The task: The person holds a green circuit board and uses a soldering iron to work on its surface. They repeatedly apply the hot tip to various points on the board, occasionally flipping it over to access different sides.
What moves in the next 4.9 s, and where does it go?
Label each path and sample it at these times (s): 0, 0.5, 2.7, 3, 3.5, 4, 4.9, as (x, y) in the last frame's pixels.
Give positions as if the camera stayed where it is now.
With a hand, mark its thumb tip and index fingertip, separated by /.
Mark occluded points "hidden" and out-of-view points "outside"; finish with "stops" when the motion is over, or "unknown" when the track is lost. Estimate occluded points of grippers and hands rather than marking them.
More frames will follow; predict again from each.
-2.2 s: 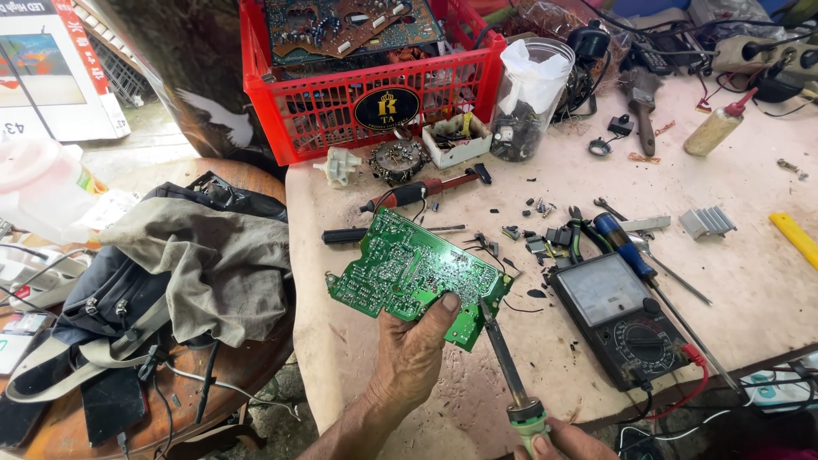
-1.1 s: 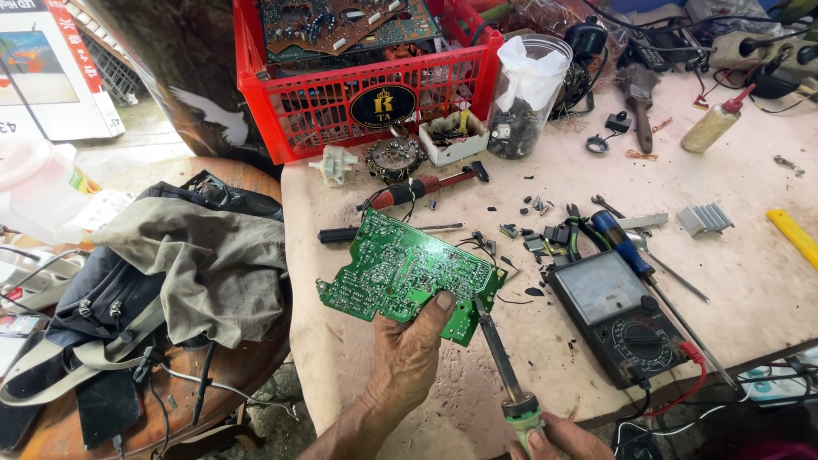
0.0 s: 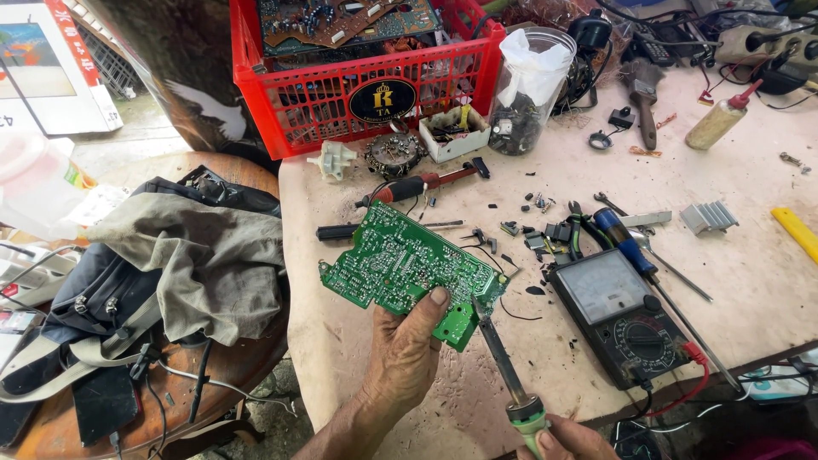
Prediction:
green circuit board: (410, 272) (407, 270) (403, 241) (446, 144) (479, 180) (484, 188) (506, 181)
green-handled soldering iron: (521, 406) (525, 407) (586, 342) (597, 327) (614, 349) (618, 362) (611, 377)
left hand: (440, 295)/(420, 266) (438, 296)/(418, 276) (429, 253)/(417, 251) (470, 158)/(452, 152) (492, 180)/(484, 173) (486, 182)/(485, 193) (522, 198)/(516, 185)

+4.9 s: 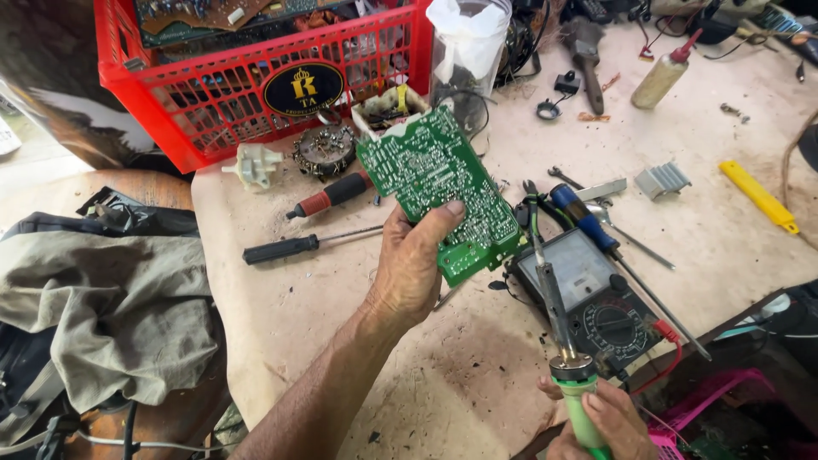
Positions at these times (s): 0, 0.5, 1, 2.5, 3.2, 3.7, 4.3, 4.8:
green circuit board: (438, 192) (443, 208) (434, 222) (413, 230) (408, 220) (408, 219) (415, 218) (410, 228)
green-handled soldering iron: (573, 368) (546, 370) (540, 388) (512, 385) (508, 381) (508, 383) (525, 383) (522, 383)
left hand: (456, 210)/(451, 192) (462, 228)/(457, 202) (451, 242)/(450, 211) (443, 249)/(445, 237) (436, 244)/(433, 226) (430, 238)/(423, 253) (437, 240)/(392, 270) (436, 241)/(434, 251)
right hand: (597, 418)/(574, 384) (570, 396)/(528, 385) (537, 425)/(527, 399) (535, 420)/(526, 390) (530, 403)/(505, 391) (529, 406)/(509, 386) (545, 404)/(523, 385) (543, 403)/(519, 384)

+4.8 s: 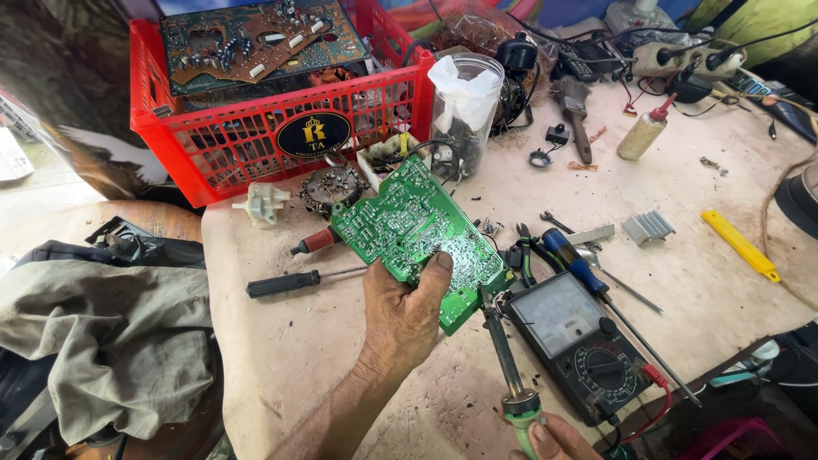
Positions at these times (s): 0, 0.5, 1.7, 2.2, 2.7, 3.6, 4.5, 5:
green circuit board: (419, 239) (419, 238) (425, 240) (422, 238) (423, 239) (423, 239) (431, 247) (437, 260)
green-handled soldering iron: (520, 404) (519, 405) (516, 398) (515, 396) (516, 397) (518, 397) (545, 399) (552, 400)
left hand: (443, 251)/(440, 260) (444, 254)/(441, 275) (449, 258)/(449, 254) (446, 254)/(445, 247) (446, 253)/(445, 252) (446, 255)/(446, 259) (445, 266)/(445, 257) (443, 283)/(453, 263)
right hand: (541, 423)/(518, 405) (538, 427)/(519, 408) (539, 422)/(527, 411) (534, 414)/(498, 410) (543, 425)/(517, 408) (545, 417)/(507, 408) (574, 401)/(521, 423) (583, 400)/(533, 426)

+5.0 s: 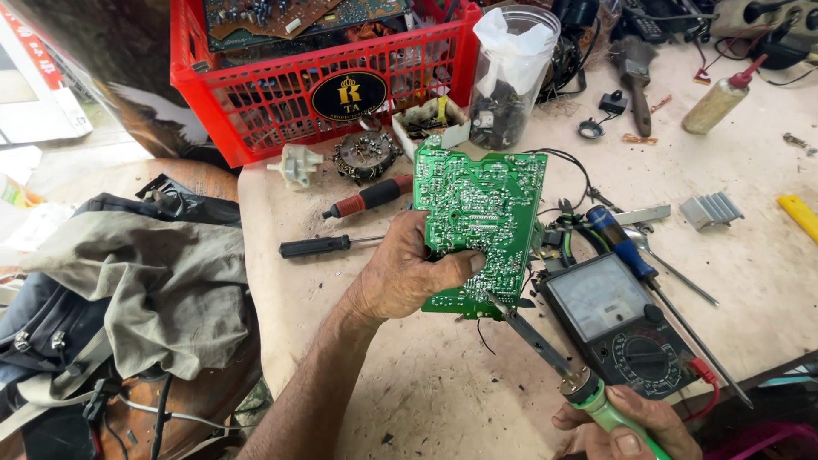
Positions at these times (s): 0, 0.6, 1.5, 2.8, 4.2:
green circuit board: (476, 230) (456, 207) (462, 211) (449, 211) (463, 210)
green-handled soldering iron: (583, 386) (558, 374) (551, 371) (526, 357) (533, 366)
left hand: (480, 255)/(492, 235) (475, 222)/(474, 212) (481, 224)/(477, 209) (481, 230)/(464, 208) (494, 227)/(489, 209)
right hand: (616, 388)/(560, 409) (584, 388)/(532, 394) (573, 383)/(527, 385) (506, 402)/(536, 372) (532, 415)/(543, 381)

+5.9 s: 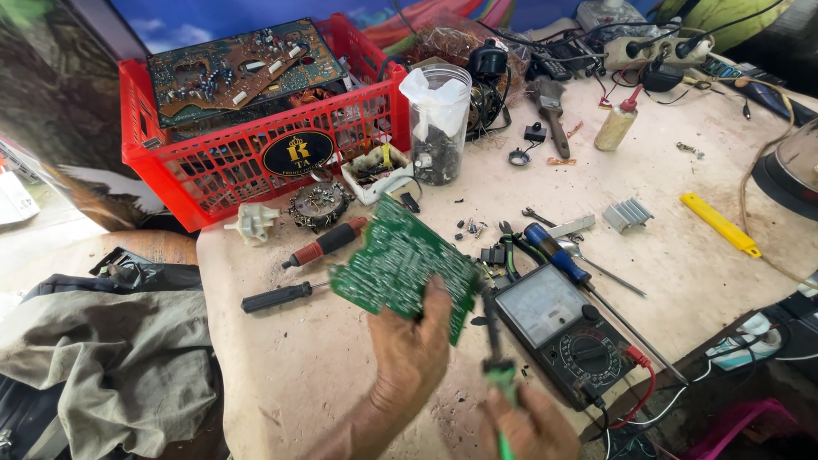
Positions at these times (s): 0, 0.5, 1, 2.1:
green circuit board: (404, 268) (401, 260) (433, 276) (429, 302)
green-handled soldering iron: (498, 368) (564, 366) (520, 262) (486, 264)
left hand: (377, 289)/(411, 274) (420, 270)/(402, 275) (434, 270)/(441, 274) (445, 315)/(418, 285)
right hand: (493, 395)/(481, 389) (555, 393)/(542, 373) (488, 327)/(515, 293) (466, 315)/(485, 286)

